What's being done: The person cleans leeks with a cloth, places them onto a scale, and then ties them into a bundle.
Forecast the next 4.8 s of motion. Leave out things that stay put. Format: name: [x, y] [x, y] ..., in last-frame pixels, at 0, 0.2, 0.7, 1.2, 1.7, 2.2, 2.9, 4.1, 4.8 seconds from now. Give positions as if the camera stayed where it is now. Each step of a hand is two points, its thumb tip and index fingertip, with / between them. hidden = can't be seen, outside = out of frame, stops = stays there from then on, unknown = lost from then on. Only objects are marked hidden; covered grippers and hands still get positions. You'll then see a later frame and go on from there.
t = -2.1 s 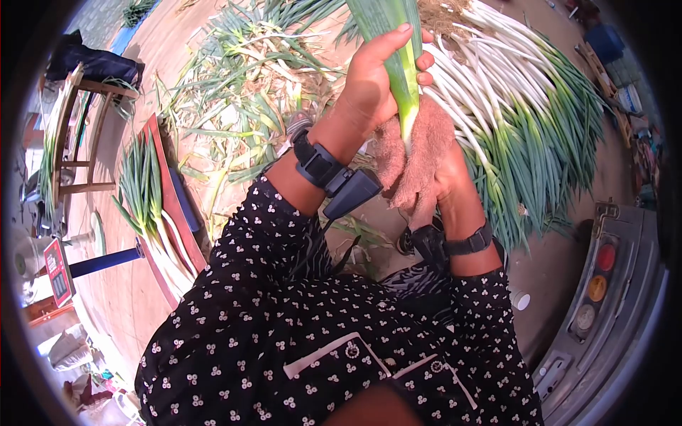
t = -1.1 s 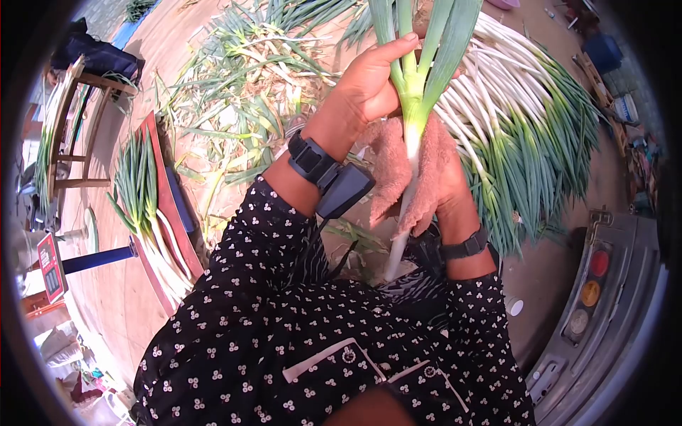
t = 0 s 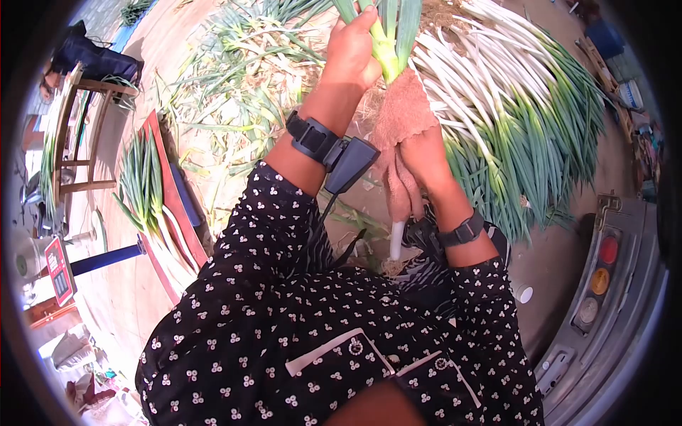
pinkish-brown cloth: [403, 122] [409, 158] [406, 139] [502, 115] [394, 162] [386, 145] [184, 262] [179, 226] [203, 202]
thick leek with roots: [396, 117] [402, 112] [405, 147] [384, 110] [374, 130] [297, 65] [131, 269] [127, 318] [127, 318]
left hand: [368, 13]/[387, 7] [361, 9]/[385, 3] [388, 16]/[407, 31] outside/[318, 6] [311, 12]/[326, 17] [288, 10]/[301, 8] [123, 247]/[112, 237] [164, 231]/[163, 226] [132, 245]/[119, 238]
right hand: [402, 115]/[395, 105] [413, 108]/[403, 101] [413, 100]/[391, 99] [531, 108]/[500, 81] [396, 174]/[388, 182] [388, 160]/[373, 145] [177, 256]/[176, 256] [171, 200]/[163, 202] [220, 208]/[208, 181]

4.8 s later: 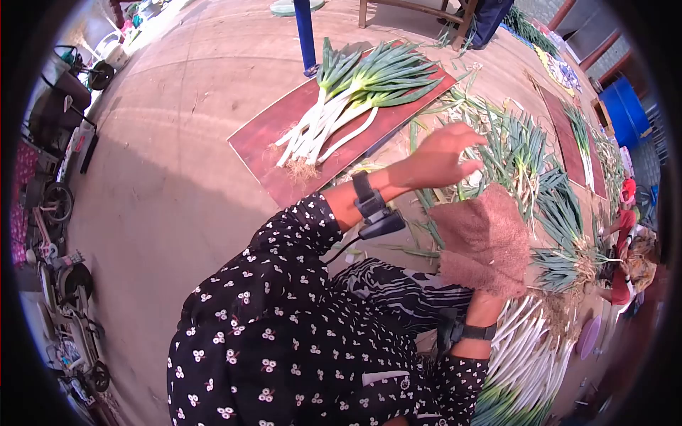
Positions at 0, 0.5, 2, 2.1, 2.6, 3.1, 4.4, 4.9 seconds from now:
pinkish-brown cloth: [482, 241] [450, 230] [430, 182] [427, 171] [420, 154] [425, 163] [425, 164] [523, 258]
thick leek with roots: [312, 113] [321, 90] [320, 97] [324, 91] [311, 77] [336, 84] [331, 82] hidden
left hand: [465, 166]/[469, 144] [323, 110]/[316, 98] [303, 105]/[302, 110] [310, 108]/[310, 111] [310, 96]/[303, 88] [327, 103]/[329, 88] [335, 124]/[333, 112] [499, 172]/[503, 166]
right hand: [485, 266]/[502, 251] [454, 204]/[467, 190] [417, 184]/[417, 177] [408, 164]/[406, 159] [393, 148]/[399, 146] [392, 170]/[397, 152] [395, 180]/[396, 155] [507, 248]/[520, 235]

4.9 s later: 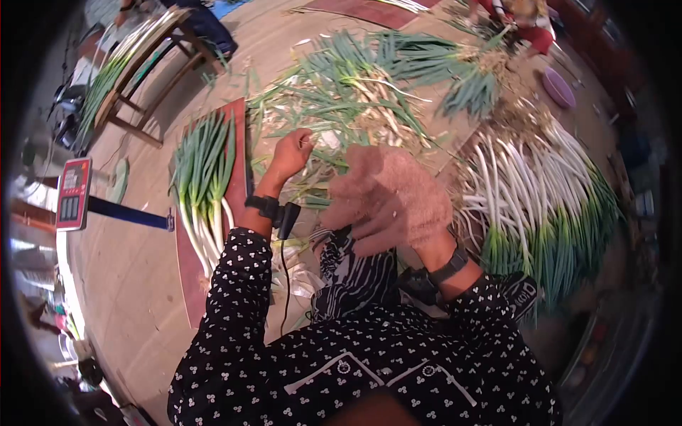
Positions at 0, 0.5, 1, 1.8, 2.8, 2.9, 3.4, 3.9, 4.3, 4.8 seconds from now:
pinkish-brown cloth: [389, 199] [583, 263] [587, 260] [593, 253] [196, 253] [199, 277] [220, 316] [228, 283] [221, 246] [244, 156]
long leek: hidden hidden hidden [587, 176] [179, 255] [170, 270] [130, 254] [128, 197] [152, 159] [213, 127]
left hand: [311, 144]/[310, 134] [522, 189]/[524, 185] [543, 205]/[549, 203] [600, 151]/[596, 154] [112, 193]/[126, 173] [110, 220]/[119, 203] [73, 197]/[81, 186] [89, 116]/[101, 108] [142, 105]/[147, 106] [207, 214]/[204, 197]
right hand: [363, 216]/[362, 189] [588, 235]/[592, 233] [589, 234]/[589, 236] [594, 215]/[591, 209] [203, 269]/[205, 260] [186, 281]/[192, 277] [187, 290]/[197, 305] [225, 304]/[223, 297] [205, 246]/[203, 237] [221, 169]/[224, 157]

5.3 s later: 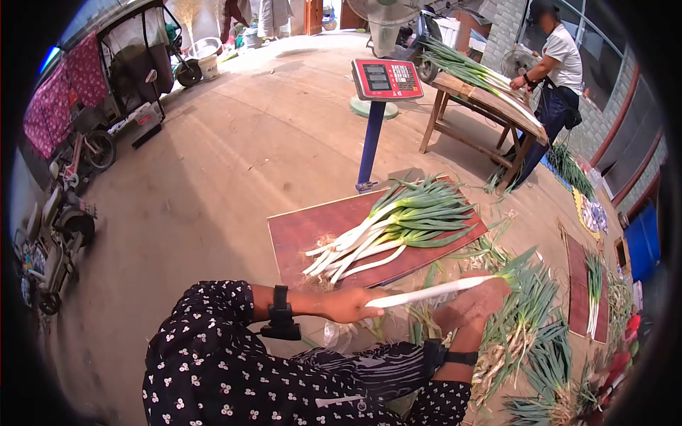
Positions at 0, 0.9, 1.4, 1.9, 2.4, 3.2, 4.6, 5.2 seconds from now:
pinkish-brown cloth: [471, 307] [412, 328] [406, 321] [479, 327] [493, 381] hidden hidden hidden
long leek: [448, 288] [359, 235] [358, 228] [365, 234] [365, 234] hidden hidden hidden
left hand: [382, 309]/[392, 298] [341, 249]/[337, 243] [344, 253]/[341, 244] [469, 360]/[477, 344] [479, 419]/[487, 413] outside unknown
right hand: [461, 284]/[469, 296] [423, 299]/[409, 312] [419, 300]/[408, 309] [453, 334]/[450, 337] [443, 366]/[452, 363] unknown

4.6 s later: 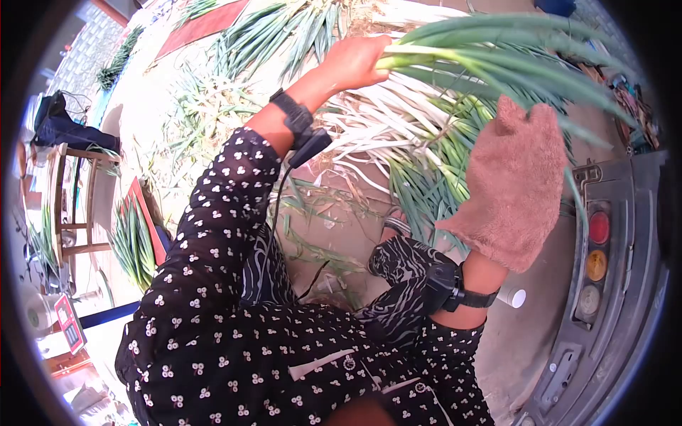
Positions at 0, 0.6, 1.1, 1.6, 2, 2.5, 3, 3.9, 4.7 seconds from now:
pinkish-brown cloth: [511, 183] [514, 207] [499, 200] [473, 185] [429, 170] [301, 199] [206, 306] [221, 219] [229, 252]
small bunch of leeks: [410, 58] [435, 101] [435, 101] hidden hidden hidden hidden hidden hidden
leek with a withered leaf: hidden hidden hidden [426, 115] [430, 144] [285, 222] [162, 254] [65, 203] [132, 326]
left hand: [387, 72]/[386, 55] [366, 132]/[365, 114] [369, 139]/[374, 125] [396, 109]/[385, 107] [358, 184]/[355, 209] [257, 139]/[274, 130] [119, 183]/[128, 169] [86, 175]/[87, 167] [134, 312]/[124, 303]
right hand: [482, 212]/[497, 202] [489, 222]/[502, 216] [481, 216]/[493, 212] [460, 160]/[471, 159] [481, 141]/[468, 122] [256, 181]/[289, 142] [183, 300]/[182, 280] [199, 222]/[202, 210] [203, 226]/[211, 233]

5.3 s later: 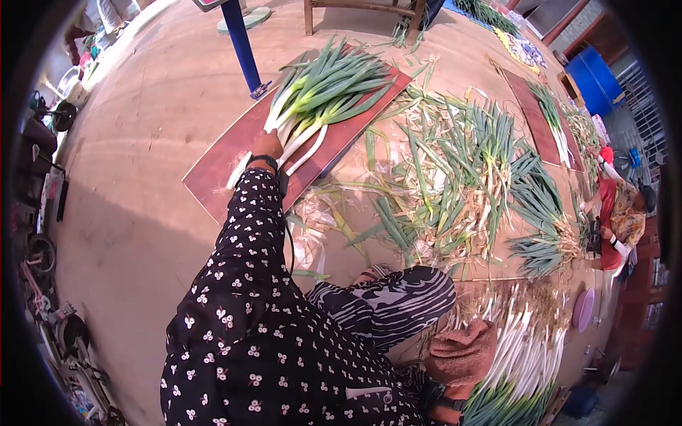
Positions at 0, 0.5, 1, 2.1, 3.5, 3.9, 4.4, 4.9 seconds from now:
pinkish-brown cloth: [461, 354] [484, 354] [505, 400] [500, 402] [509, 383] [471, 354] [453, 280] [362, 251]
leek with a withered leaf: [269, 126] [291, 120] hidden hidden hidden hidden hidden hidden
slender leek: hidden hidden hidden [510, 403] [520, 341] [484, 290] [447, 243] [330, 164]
left hand: [275, 143]/[276, 132] [353, 160]/[351, 151] [519, 314]/[522, 311] [515, 397]/[517, 392] [577, 276]/[574, 275] [535, 173]/[538, 178] [495, 141]/[493, 149] [314, 9]/[313, 18]
right hand: [467, 335]/[470, 327] [506, 342]/[495, 325] [520, 384]/[521, 388] [515, 389]/[509, 393] [535, 360]/[540, 347] [477, 333]/[466, 329] [420, 254]/[445, 248] [329, 253]/[331, 231]

